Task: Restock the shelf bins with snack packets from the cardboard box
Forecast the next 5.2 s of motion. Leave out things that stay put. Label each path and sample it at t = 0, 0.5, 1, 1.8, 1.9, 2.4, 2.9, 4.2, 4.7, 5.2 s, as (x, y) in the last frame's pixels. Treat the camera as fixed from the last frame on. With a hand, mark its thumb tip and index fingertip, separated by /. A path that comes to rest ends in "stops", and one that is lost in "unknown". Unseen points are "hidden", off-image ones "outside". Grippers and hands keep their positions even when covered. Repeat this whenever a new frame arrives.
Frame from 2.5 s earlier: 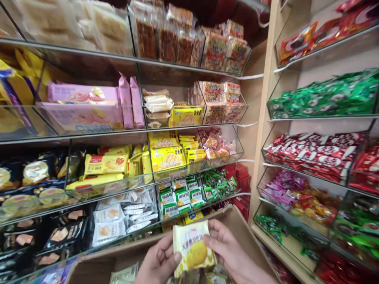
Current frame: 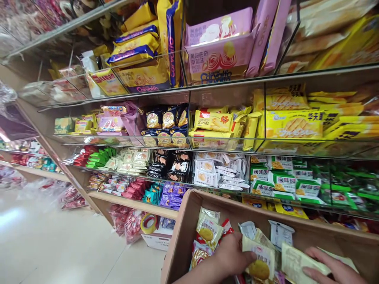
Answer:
pale yellow digestive biscuit packet: (259, 260) (271, 255) (258, 225) (244, 245) (243, 244) (242, 243) (247, 244) hidden hidden hidden
pale yellow biscuit packet: hidden hidden (305, 277) (337, 261) (332, 257) (310, 240) (321, 245) stops
green and white cracker packet: hidden hidden hidden hidden hidden hidden hidden (310, 253) (326, 182) (314, 164)
left hand: (258, 262)/(253, 248) (274, 256)/(258, 242) (258, 223)/(249, 216) (245, 238)/(239, 229) (245, 237)/(238, 229) (247, 239)/(236, 226) (244, 240)/(240, 222) unknown

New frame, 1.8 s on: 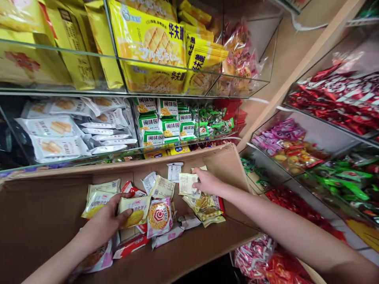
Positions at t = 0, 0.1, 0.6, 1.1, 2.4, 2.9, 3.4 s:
pale yellow biscuit packet: (189, 185) (187, 183) (178, 178) stops
green and white cracker packet: hidden hidden hidden hidden (170, 192) (183, 126) (185, 114)
left hand: (133, 205)/(132, 198) (133, 205)/(130, 199) (134, 206)/(130, 196) (133, 208)/(133, 191) unknown
right hand: (194, 186)/(191, 175) (193, 184)/(189, 174) (182, 179)/(182, 167) (212, 224)/(208, 217) (174, 175)/(181, 185) (187, 140)/(183, 135) (192, 114)/(188, 108)

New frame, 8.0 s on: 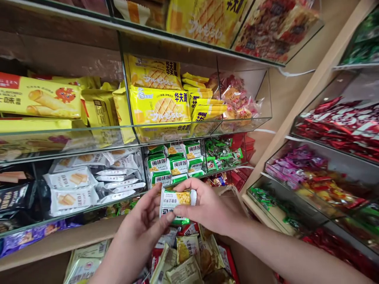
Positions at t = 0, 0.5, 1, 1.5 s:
green and white cracker packet: (176, 204) (159, 222) (145, 228) (130, 235)
left hand: (174, 215)/(162, 186) (157, 222)/(146, 200) unknown
right hand: (175, 214)/(178, 194) (162, 154)/(158, 146) (157, 135)/(160, 129) (162, 163)/(159, 163)

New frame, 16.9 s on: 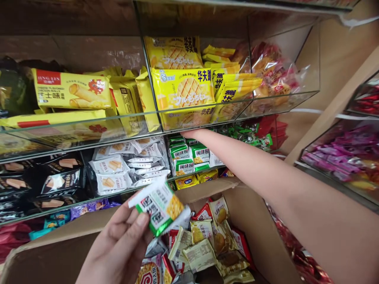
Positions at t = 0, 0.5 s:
green and white cracker packet: (158, 206) (180, 141)
left hand: (152, 203)/(141, 191) (179, 144)/(174, 145)

